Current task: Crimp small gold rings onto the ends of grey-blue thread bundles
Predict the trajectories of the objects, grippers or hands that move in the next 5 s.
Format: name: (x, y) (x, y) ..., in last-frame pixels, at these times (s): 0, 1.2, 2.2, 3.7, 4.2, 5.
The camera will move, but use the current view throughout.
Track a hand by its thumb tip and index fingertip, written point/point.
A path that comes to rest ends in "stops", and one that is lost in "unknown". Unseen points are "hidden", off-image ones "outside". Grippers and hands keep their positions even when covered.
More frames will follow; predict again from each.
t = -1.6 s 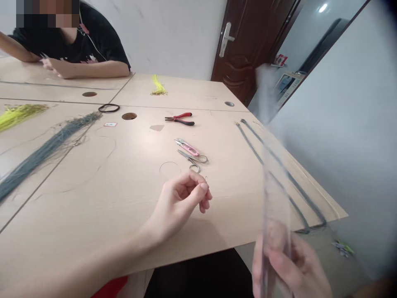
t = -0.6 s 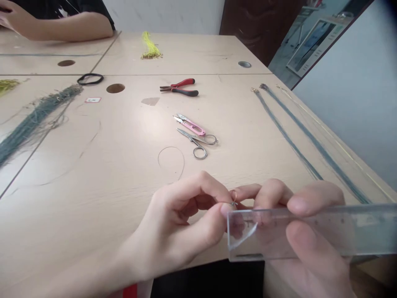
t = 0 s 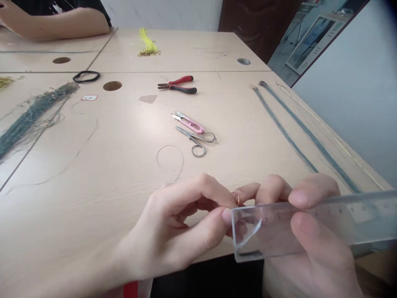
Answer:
clear plastic ruler: hidden hidden hidden (306, 175) (226, 107) (204, 109)
thin thread with small gold hook: (238, 201) (237, 202) (237, 202) (199, 151) (194, 153) (204, 157)
left hand: (236, 215)/(239, 232) (232, 218)/(234, 232) (233, 216)/(235, 229) (194, 149)/(196, 163) (192, 153)/(192, 169) (198, 164)/(199, 175)
right hand: (296, 210)/(314, 208) (298, 211)/(318, 212) (294, 208)/(313, 209) (267, 179)/(247, 191) (227, 138)/(231, 147) (203, 132)/(205, 154)

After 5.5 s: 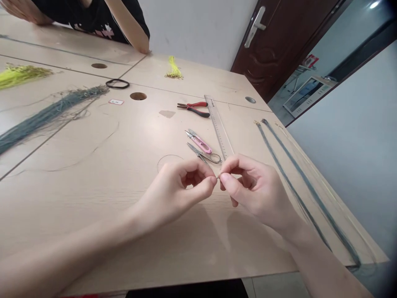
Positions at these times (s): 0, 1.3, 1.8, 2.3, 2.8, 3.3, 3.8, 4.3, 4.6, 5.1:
thin thread with small gold hook: (218, 178) (225, 193) (227, 196) stops
left hand: (214, 178)/(212, 189) (216, 193)/(217, 205) (215, 198)/(220, 209) (215, 197)/(218, 206) (218, 196)/(220, 208) (215, 196)/(222, 207) (218, 197)/(225, 206) (218, 196)/(221, 205) (219, 197)/(222, 207) (218, 196)/(220, 208)
right hand: (220, 177)/(221, 183) (228, 196)/(229, 199) (227, 189)/(230, 206) (223, 197)/(233, 209) (226, 200)/(235, 209) (232, 184)/(233, 209) (226, 190)/(235, 211) (227, 198)/(237, 212) stops

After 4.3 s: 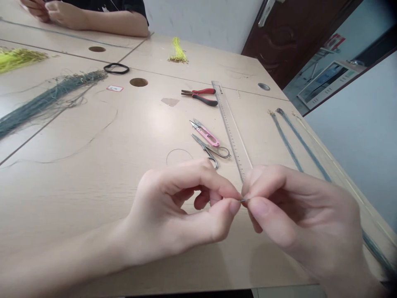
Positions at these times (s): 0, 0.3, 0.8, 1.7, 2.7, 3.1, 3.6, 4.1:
left hand: (232, 200)/(237, 215) (233, 202)/(239, 218) (231, 201)/(235, 219) (230, 202)/(234, 219) (228, 199)/(233, 217) (224, 202)/(232, 220) stops
right hand: (241, 203)/(258, 224) (242, 204)/(258, 224) (242, 203)/(257, 223) (242, 204)/(257, 223) (242, 207)/(257, 225) (245, 188)/(248, 223) (242, 195)/(246, 227) (240, 198)/(246, 231)

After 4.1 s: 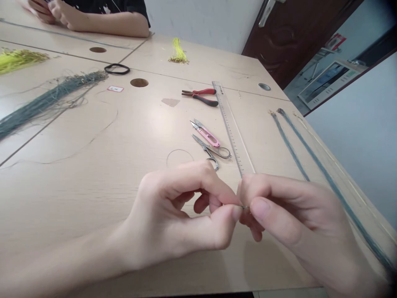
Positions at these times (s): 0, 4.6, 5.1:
right hand: (241, 201)/(247, 236) (257, 97)/(256, 95) outside

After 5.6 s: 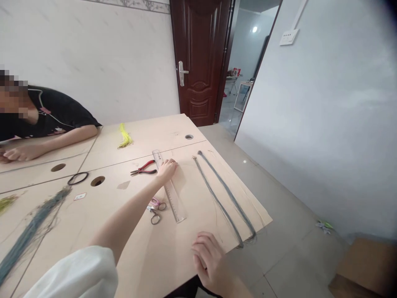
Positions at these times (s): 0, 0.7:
left hand: (180, 168)/(179, 164) (197, 224)/(197, 210)
right hand: (199, 258)/(191, 254) (209, 247)/(202, 242)

